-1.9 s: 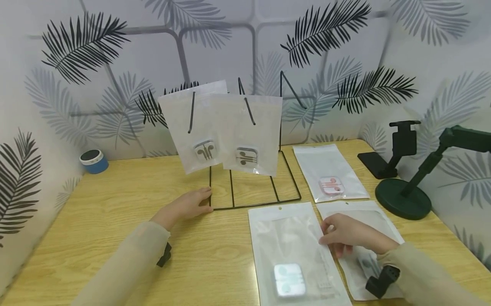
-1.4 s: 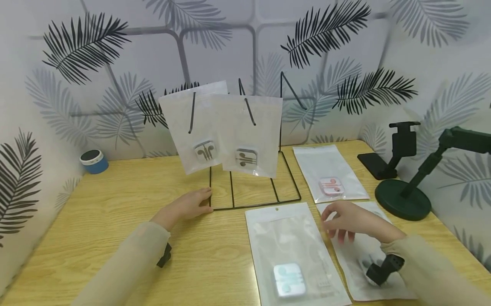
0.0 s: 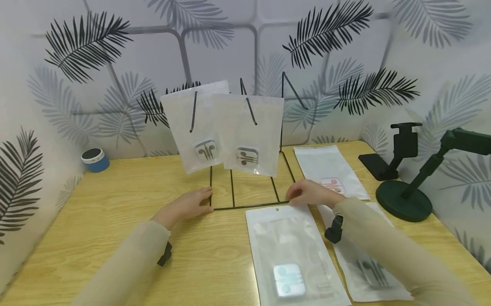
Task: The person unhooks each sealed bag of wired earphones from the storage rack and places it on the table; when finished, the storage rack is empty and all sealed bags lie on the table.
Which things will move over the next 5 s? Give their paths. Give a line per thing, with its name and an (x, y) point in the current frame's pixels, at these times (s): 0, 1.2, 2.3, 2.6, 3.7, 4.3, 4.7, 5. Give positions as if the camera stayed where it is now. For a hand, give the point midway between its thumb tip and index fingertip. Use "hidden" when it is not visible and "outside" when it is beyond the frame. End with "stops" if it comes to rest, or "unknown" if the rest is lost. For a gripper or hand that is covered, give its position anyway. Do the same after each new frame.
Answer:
glossy sealed bag with black earphones: (250, 135) (250, 135) (251, 139) (250, 142) (256, 161) (258, 170) (258, 176) (252, 193)

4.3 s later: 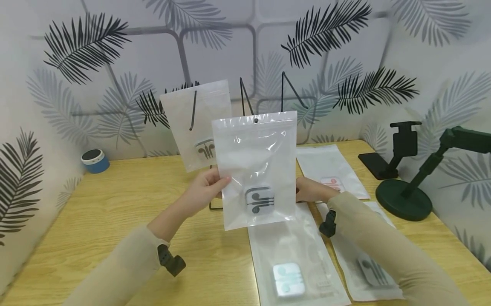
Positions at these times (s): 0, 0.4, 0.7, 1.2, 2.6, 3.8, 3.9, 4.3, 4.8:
glossy sealed bag with black earphones: (257, 170) (257, 176) (251, 193) (236, 222) (210, 252) (214, 262) stops
left hand: (236, 174) (234, 180) (229, 196) (215, 220) (190, 249) (186, 263) (186, 264) (181, 262) (186, 211)

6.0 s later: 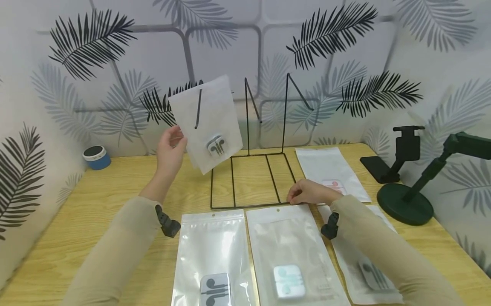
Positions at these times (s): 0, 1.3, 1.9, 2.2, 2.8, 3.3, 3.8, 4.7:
sealed bag with black earphones: (207, 125) (202, 136) (201, 146) (200, 152) (198, 164) (198, 169) (198, 173) (186, 187)
left hand: (189, 134) (185, 130) (184, 137) (184, 141) (181, 150) (180, 154) (180, 159) (167, 171)

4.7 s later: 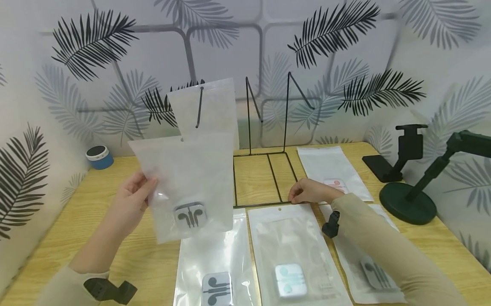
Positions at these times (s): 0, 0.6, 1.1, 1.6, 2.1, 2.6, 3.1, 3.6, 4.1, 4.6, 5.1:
sealed bag with black earphones: (188, 186) (151, 207) (133, 229) (122, 242) (125, 254) (131, 259) (134, 262) stops
left hand: (169, 170) (130, 191) unknown

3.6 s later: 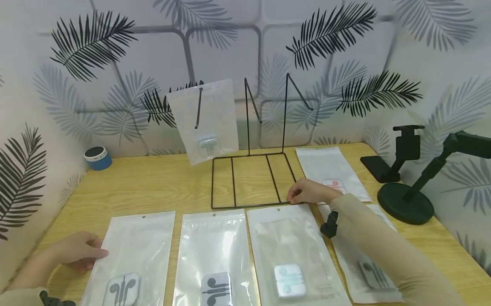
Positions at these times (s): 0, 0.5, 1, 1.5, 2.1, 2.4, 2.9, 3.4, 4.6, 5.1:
sealed bag with light-blue earphones: (206, 122) (206, 122) (206, 122) (206, 122) (205, 123) (205, 122) (206, 123) (208, 125) (207, 135) (206, 139)
left hand: (115, 245) (115, 221) (137, 161) (162, 122) (190, 133) (195, 137) (194, 143) (196, 144) (191, 150) (192, 155)

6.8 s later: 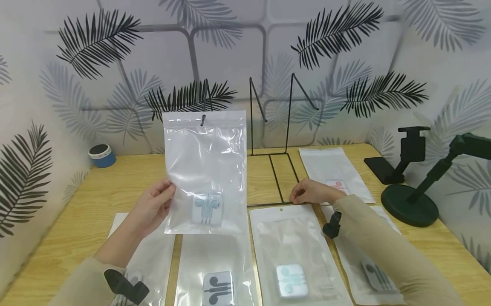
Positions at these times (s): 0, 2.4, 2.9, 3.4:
sealed bag with light-blue earphones: (206, 172) (162, 163) (172, 177) hidden
left hand: (185, 183) (149, 171) (158, 174) unknown

